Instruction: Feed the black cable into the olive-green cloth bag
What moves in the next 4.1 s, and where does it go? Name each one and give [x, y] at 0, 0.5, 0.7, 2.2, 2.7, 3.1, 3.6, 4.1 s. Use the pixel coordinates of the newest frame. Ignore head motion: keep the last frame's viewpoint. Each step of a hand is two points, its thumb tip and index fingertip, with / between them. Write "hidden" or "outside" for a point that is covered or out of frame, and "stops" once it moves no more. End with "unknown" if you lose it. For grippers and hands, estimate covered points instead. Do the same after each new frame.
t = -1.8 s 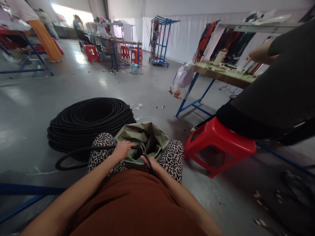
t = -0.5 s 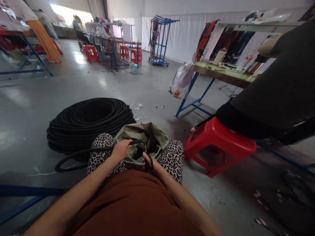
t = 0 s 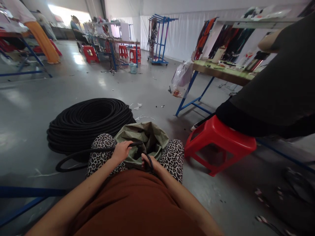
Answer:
black cable: [106, 150] [106, 151] [106, 151] [127, 117] [117, 136] [110, 148] [104, 161] [104, 157]
left hand: [130, 148]/[133, 143] [131, 148]/[133, 144] [131, 147]/[133, 143] [118, 126]/[117, 117] unknown

